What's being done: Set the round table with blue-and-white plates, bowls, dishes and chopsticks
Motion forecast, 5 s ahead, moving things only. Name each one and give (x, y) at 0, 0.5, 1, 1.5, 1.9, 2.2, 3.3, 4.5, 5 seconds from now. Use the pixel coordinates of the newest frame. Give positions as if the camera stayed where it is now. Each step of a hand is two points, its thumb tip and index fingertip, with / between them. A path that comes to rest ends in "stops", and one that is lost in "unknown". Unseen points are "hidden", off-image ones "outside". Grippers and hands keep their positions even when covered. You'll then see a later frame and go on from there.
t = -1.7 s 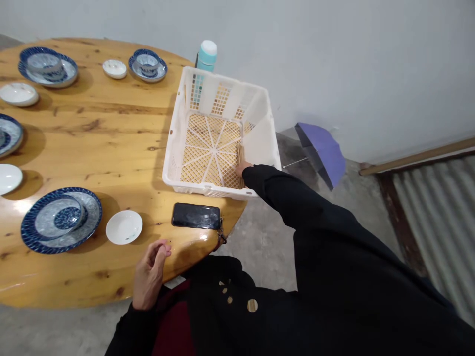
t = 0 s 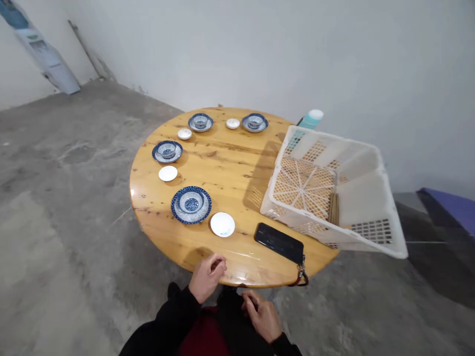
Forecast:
blue-and-white bowl: (255, 122) (255, 122) (255, 122) (255, 122) (255, 122) (255, 122) (255, 122) (261, 119) (235, 110)
left hand: (226, 263)/(227, 265) (122, 267)/(132, 265) (102, 230)/(111, 231) (111, 184)/(118, 189) (123, 165)/(127, 170) (115, 147)/(119, 152) (158, 111)/(160, 117) (258, 110)/(256, 114) (234, 100)/(231, 99)
right hand: (244, 293)/(241, 301) (155, 280)/(154, 282) (124, 244)/(124, 247) (125, 199)/(126, 201) (129, 181)/(130, 183) (117, 164)/(119, 166) (155, 127)/(155, 130) (187, 115)/(186, 121) (196, 109)/(197, 116)

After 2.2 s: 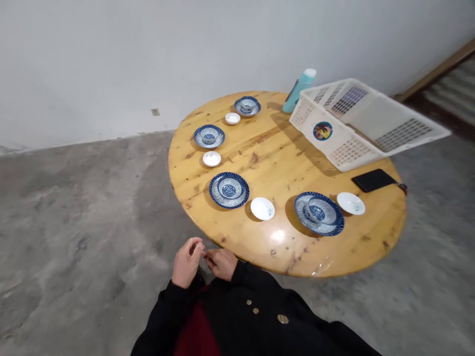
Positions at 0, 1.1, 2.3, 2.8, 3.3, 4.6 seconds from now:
blue-and-white bowl: (247, 105) (247, 105) (250, 102) (236, 104) (213, 136) (204, 140)
left hand: (202, 245)/(204, 244) (173, 156)/(175, 162) (245, 95)/(244, 99) (229, 95)/(225, 96) (212, 120)/(217, 123) (200, 125)/(198, 128)
right hand: (206, 261)/(205, 261) (176, 178)/(175, 182) (194, 138)/(193, 146) (211, 125)/(212, 132) (213, 132)/(218, 138) (202, 142)/(204, 145)

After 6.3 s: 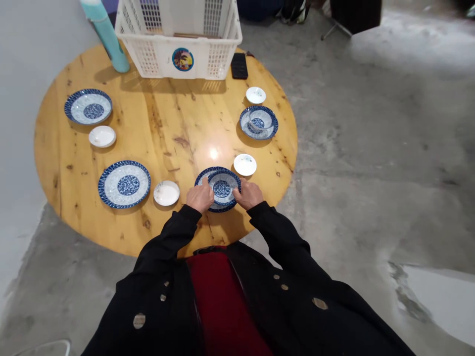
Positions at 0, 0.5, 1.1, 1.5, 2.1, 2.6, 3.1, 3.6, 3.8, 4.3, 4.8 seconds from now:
blue-and-white bowl: (223, 187) (221, 186) (218, 183) (227, 198) (314, 234) (350, 225) (345, 162) (310, 115) (290, 106) (265, 109) (263, 112)
left hand: (209, 188)/(206, 179) (208, 189)/(204, 178) (213, 182)/(210, 182) (218, 195)/(216, 188) (311, 232)/(304, 223) (352, 224)/(335, 215) (340, 155)/(331, 160) (299, 119)/(289, 120) (281, 111)/(271, 114) (263, 111)/(254, 116) (259, 116)/(246, 117)
right hand: (237, 187)/(238, 184) (233, 187)/(234, 177) (224, 184)/(223, 184) (237, 202)/(232, 200) (328, 238)/(313, 234) (364, 228)/(346, 225) (352, 162)/(343, 166) (322, 111)/(318, 116) (300, 99)/(294, 105) (272, 100)/(264, 103) (270, 105)/(259, 103)

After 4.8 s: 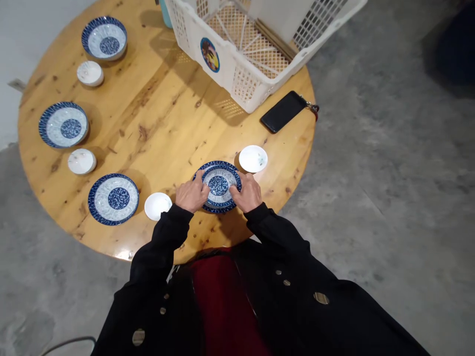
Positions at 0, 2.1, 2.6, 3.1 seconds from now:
blue-and-white bowl: (220, 184) (283, 240) (301, 248) (399, 208)
left hand: (204, 185)/(200, 172) (268, 238)/(270, 220) (286, 247)/(289, 235) (382, 207)/(376, 193)
right hand: (232, 185)/(234, 172) (298, 250)/(289, 234) (315, 264)/(305, 248) (420, 212)/(394, 204)

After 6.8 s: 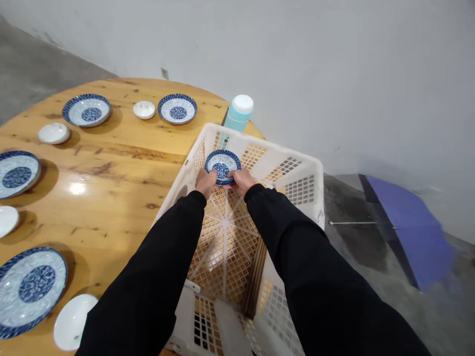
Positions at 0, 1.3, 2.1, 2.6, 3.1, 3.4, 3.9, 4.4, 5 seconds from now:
blue-and-white bowl: (223, 165) (226, 176) stops
right hand: (227, 177)/(227, 170) (252, 180)/(254, 181) outside outside outside outside outside outside outside

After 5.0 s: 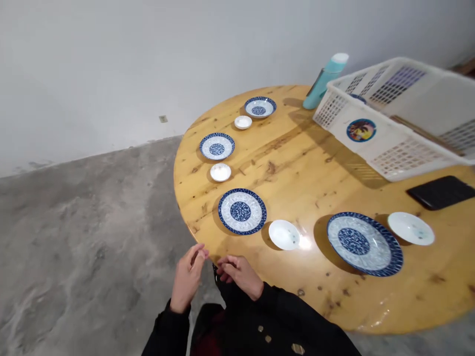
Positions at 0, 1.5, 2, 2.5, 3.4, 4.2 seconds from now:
blue-and-white plate: (260, 108) (260, 108) (260, 108) (260, 108) (257, 100) (215, 144)
left hand: (203, 251)/(206, 248) (205, 144)/(203, 149) (204, 139)/(200, 147) (223, 108)/(220, 112) (246, 96)/(246, 97) (203, 127)/(199, 130)
right hand: (219, 266)/(217, 266) (198, 185)/(201, 195) (201, 178)/(203, 188) (195, 155)/(194, 166) (199, 150)/(197, 162) (215, 141)/(213, 147)

